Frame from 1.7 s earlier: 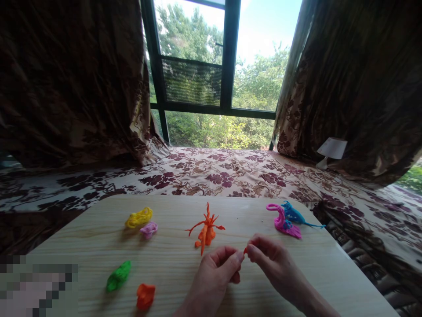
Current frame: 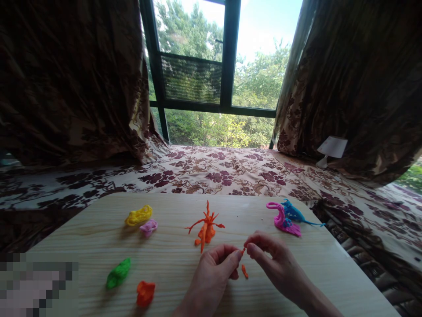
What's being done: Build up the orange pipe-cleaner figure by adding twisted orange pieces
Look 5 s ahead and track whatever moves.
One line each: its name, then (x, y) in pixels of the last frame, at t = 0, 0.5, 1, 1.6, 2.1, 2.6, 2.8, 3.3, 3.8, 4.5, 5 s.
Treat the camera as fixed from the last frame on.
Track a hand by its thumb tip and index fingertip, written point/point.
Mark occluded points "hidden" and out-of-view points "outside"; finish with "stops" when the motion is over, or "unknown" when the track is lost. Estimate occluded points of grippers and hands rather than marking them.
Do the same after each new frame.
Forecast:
left hand: (243, 249)/(245, 258) (241, 249)/(245, 258) (244, 252)/(246, 259) (243, 251)/(247, 249) (243, 248)/(248, 252) (242, 248)/(245, 260) (243, 248)/(244, 257) (247, 254)/(252, 266) (183, 188)/(187, 188) (204, 216)/(210, 215) (205, 216)/(212, 213)
right hand: (250, 245)/(248, 254) (248, 251)/(246, 257) (246, 253)/(241, 253) (249, 245)/(244, 247) (250, 244)/(240, 241) (248, 249)/(249, 258) (249, 247)/(248, 260) (249, 249)/(247, 253) (229, 202)/(227, 202) (219, 212)/(215, 213) (217, 213)/(213, 214)

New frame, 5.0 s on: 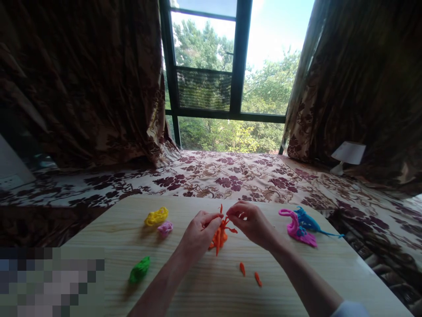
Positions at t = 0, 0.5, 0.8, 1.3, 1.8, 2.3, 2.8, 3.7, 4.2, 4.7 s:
orange teardrop piece: (243, 269) (243, 269) (243, 269) (243, 269) (243, 269) (243, 269) (243, 269) (243, 269) (242, 265) (230, 210)
left hand: (220, 219)/(227, 217) (221, 218)/(228, 215) (221, 217)/(229, 217) (222, 217)/(230, 221) (223, 223)/(228, 224) (224, 222)/(228, 222) (214, 210)/(220, 211) (203, 204)/(206, 202) (203, 205)/(205, 201) (209, 209)/(214, 207)
right hand: (232, 216)/(228, 217) (231, 216)/(226, 217) (229, 217)/(226, 219) (227, 219)/(226, 217) (226, 219)/(226, 220) (233, 212)/(228, 216) (242, 207)/(238, 213) (266, 280)/(260, 281) (246, 270)/(242, 273) (232, 208)/(230, 206)

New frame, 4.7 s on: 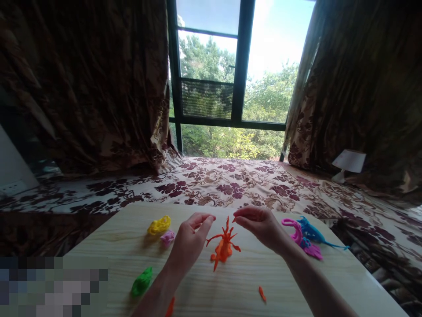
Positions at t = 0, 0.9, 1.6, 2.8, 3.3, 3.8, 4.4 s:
left hand: (213, 219)/(218, 217) (227, 226)/(230, 226) (226, 226)/(232, 225) (228, 227)/(234, 228) stops
right hand: (237, 218)/(234, 216) (233, 224)/(230, 222) (232, 226)/(227, 225) (233, 223)/(232, 232) (233, 224)/(231, 230) (234, 223)/(232, 229) (238, 215)/(232, 225)

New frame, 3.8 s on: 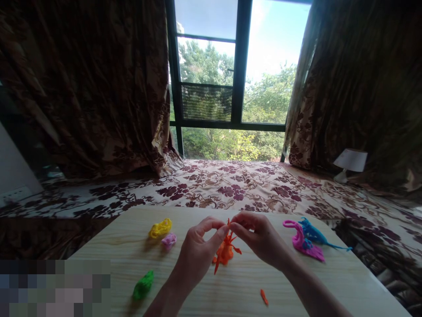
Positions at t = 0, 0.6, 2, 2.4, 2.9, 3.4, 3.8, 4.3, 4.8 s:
left hand: (226, 226)/(230, 232) (226, 227)/(231, 231) (224, 233)/(230, 231) (223, 236)/(231, 231) (226, 235)/(231, 230) (226, 232)/(233, 227) (227, 232)/(231, 233) (227, 232)/(230, 232) (226, 228)/(231, 230)
right hand: (233, 225)/(231, 231) (238, 217)/(232, 227) (233, 226)/(228, 229) (231, 228)/(227, 231) (232, 227)/(227, 231) (231, 227)/(227, 231) (235, 223)/(227, 225) (231, 229)/(228, 231) (232, 226)/(228, 228)

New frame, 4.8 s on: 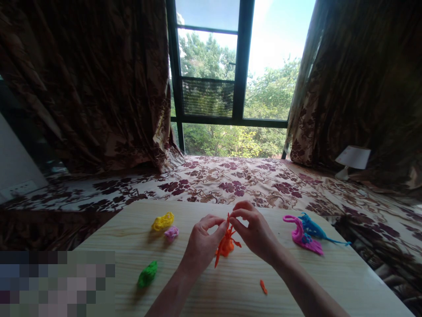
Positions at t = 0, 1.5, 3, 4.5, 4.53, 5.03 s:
left hand: (228, 221)/(232, 223) (207, 210)/(210, 211) (266, 262)/(263, 268) (260, 261)/(260, 264) stops
right hand: (233, 219)/(229, 222) (248, 212)/(245, 217) (267, 256)/(268, 268) (269, 257)/(268, 268) (269, 256)/(268, 268) (267, 259)/(267, 270)

